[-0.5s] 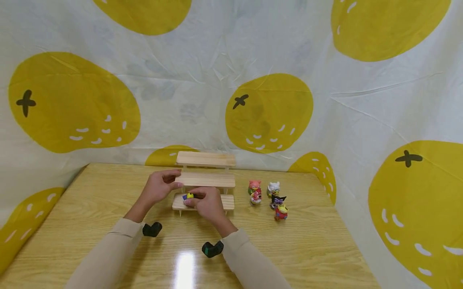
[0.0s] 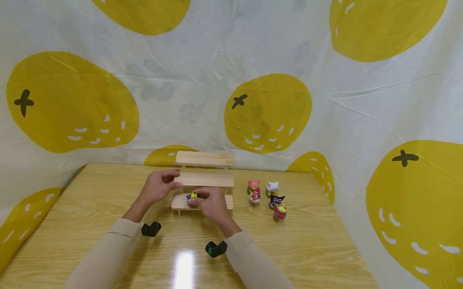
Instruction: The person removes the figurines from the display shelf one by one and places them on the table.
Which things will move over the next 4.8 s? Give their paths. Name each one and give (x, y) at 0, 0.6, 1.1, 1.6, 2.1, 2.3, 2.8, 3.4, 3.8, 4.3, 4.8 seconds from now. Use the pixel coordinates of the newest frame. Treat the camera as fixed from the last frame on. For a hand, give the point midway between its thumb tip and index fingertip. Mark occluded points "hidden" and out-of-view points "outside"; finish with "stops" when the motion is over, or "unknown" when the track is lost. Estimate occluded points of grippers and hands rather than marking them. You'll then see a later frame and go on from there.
yellow and blue figurine: (192, 197) (197, 197) (204, 197) (208, 196) (212, 197) (213, 197) (220, 198) (224, 199) (227, 199) (232, 201) (237, 202)
right hand: (193, 198) (200, 198) (206, 197) (211, 196) (215, 197) (216, 197) (224, 197) (228, 198) (231, 199) (235, 201) (241, 202)

